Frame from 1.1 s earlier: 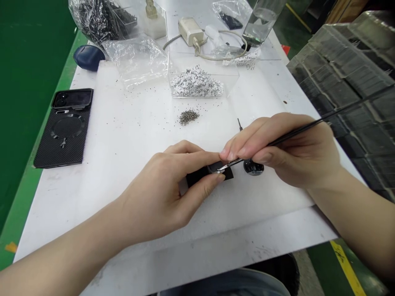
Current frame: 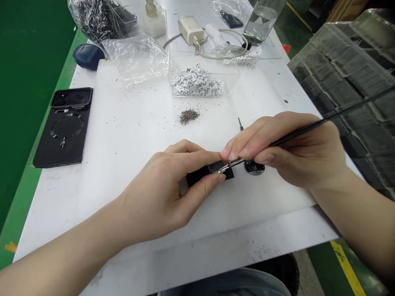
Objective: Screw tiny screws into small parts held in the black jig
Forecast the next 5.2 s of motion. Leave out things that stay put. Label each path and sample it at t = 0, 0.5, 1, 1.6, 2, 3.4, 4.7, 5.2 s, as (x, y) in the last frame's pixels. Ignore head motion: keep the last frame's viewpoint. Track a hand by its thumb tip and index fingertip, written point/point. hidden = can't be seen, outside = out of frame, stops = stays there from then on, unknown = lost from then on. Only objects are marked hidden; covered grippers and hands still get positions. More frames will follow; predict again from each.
black tweezers: (291, 134) (290, 133) (291, 136) (294, 138) (286, 132) (235, 98) (307, 137) (311, 149)
right hand: (254, 162)/(245, 155) (253, 160)/(243, 154) (256, 165)/(245, 159) (253, 165)/(243, 165) (250, 158)/(243, 158) (197, 114)/(194, 117) (254, 173)/(249, 160) (249, 178)/(245, 167)

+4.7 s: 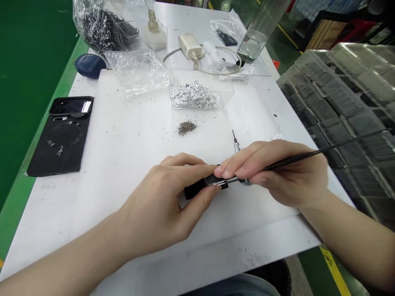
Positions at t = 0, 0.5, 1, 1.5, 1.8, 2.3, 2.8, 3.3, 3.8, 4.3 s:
black tweezers: (290, 160) (293, 170) (289, 167) (280, 170) (286, 169) (247, 109) (236, 118) stops
left hand: (215, 186)/(225, 186) (217, 188)/(229, 185) (217, 188)/(228, 184) (218, 189)/(225, 185) (217, 189)/(227, 183) (216, 189)/(228, 177) (216, 187)/(227, 184) (215, 188)/(230, 180) stops
right hand: (248, 187)/(243, 177) (243, 191)/(239, 184) (247, 186)/(243, 180) (242, 187)/(236, 182) (244, 185)/(239, 183) (207, 126)/(206, 125) (201, 130)/(198, 128) (200, 130)/(198, 128) (203, 129)/(201, 129) (203, 130)/(201, 129)

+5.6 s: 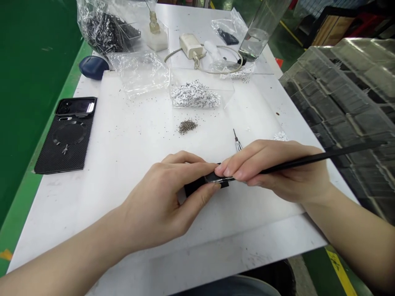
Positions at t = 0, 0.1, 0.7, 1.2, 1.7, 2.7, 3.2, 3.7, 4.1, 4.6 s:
black tweezers: (296, 162) (297, 161) (286, 161) (277, 157) (277, 159) (258, 170) stops
screwdriver with black bulb handle: (240, 153) (240, 153) (240, 153) (240, 153) (240, 153) (240, 153) (244, 173) hidden hidden hidden
left hand: (215, 184)/(228, 181) (215, 184)/(227, 181) (215, 186)/(228, 182) (217, 185)/(224, 182) (217, 186)/(226, 182) (219, 184)/(227, 172) (219, 186)/(227, 179) (217, 185)/(226, 188) (215, 184)/(226, 187) (217, 185)/(230, 186)
right hand: (245, 188)/(238, 180) (244, 188)/(237, 180) (248, 184)/(240, 178) (244, 178)/(238, 175) (242, 183)/(238, 176) (260, 149)/(243, 146) (232, 160)/(228, 152) (247, 171)/(223, 175) (251, 171)/(219, 172) (262, 166)/(233, 177)

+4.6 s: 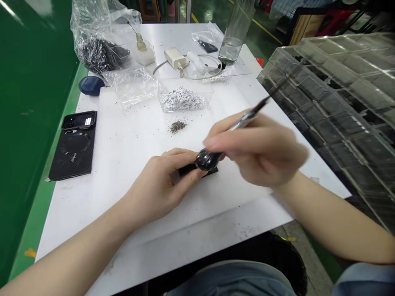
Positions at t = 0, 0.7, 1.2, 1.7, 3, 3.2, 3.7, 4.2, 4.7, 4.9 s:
black tweezers: (239, 156) (239, 156) (239, 156) (239, 156) (239, 156) (239, 156) (239, 156) (239, 156) (260, 27) (211, 99)
screwdriver with black bulb handle: (238, 125) (251, 110) (226, 162) stops
small white plastic part: (205, 166) (205, 166) (215, 148) hidden hidden hidden hidden hidden hidden hidden
small white plastic part: hidden hidden hidden hidden (197, 161) (196, 162) (199, 165) (203, 168) stops
left hand: (203, 170)/(215, 170) (204, 171)/(213, 162) (198, 165)/(204, 166) (190, 75)/(180, 59) (202, 166)/(202, 158) (200, 167)/(205, 160) (206, 173)/(211, 165) (208, 172)/(213, 162) (205, 173)/(212, 162) (202, 172)/(211, 163)
right hand: (225, 144)/(201, 151) (239, 129)/(228, 124) (216, 150)/(211, 152) (252, 138)/(244, 137) (208, 158)/(197, 167) (205, 159)/(198, 164) (206, 167)/(209, 168) (225, 142)/(225, 134) (236, 73)/(216, 80) (189, 111)/(190, 120)

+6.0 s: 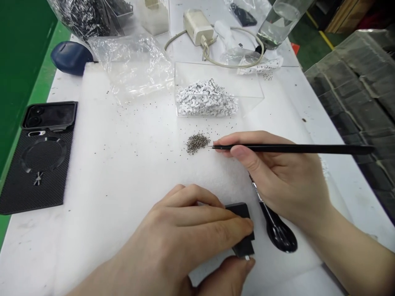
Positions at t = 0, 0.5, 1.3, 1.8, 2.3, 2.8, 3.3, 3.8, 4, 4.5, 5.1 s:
black tweezers: (291, 149) (284, 158) (281, 157) (277, 159) (279, 157) (282, 156) (280, 157) (279, 156) (281, 155) (281, 157) (279, 158)
left hand: (251, 260)/(299, 237) (247, 256)/(269, 240) (246, 253)/(278, 244) (247, 253)/(273, 243) (252, 263)/(281, 257) (250, 254)/(279, 251) (247, 254)/(276, 249) (248, 255)/(270, 253) (248, 260)/(270, 256) (249, 255)/(269, 250) (249, 253)/(264, 244)
right hand: (230, 151)/(218, 145) (223, 156)/(213, 146) (225, 157)/(216, 148) (222, 159)/(214, 149) (225, 155)/(215, 147) (224, 154)/(214, 147) (222, 154)/(213, 148) (223, 155)/(214, 149) (223, 154)/(214, 148) (222, 156)/(213, 151) (222, 157)/(214, 151)

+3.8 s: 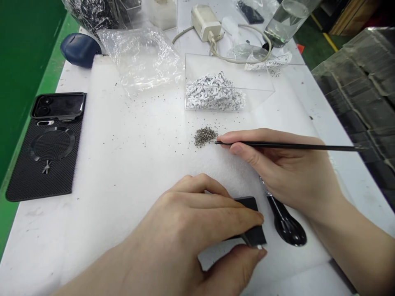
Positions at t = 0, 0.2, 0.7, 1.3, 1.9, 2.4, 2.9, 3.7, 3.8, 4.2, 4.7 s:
black tweezers: (291, 146) (294, 145) (293, 147) (291, 148) (292, 148) (286, 150) (286, 151) (283, 153) (282, 152) (288, 152) hidden
left hand: (258, 244)/(282, 241) (259, 249)/(283, 245) (260, 244)/(281, 238) (260, 242)/(275, 234) (257, 243)/(270, 232) (260, 246)/(270, 239) (261, 245)/(273, 248) (262, 252)/(268, 260) (261, 249)/(267, 261) (259, 250)/(269, 258) (244, 226)/(266, 213)
right hand: (231, 147)/(222, 141) (232, 146)/(223, 140) (230, 148)/(221, 142) (230, 149)/(222, 143) (230, 149)/(222, 142) (225, 149)/(217, 144) stops

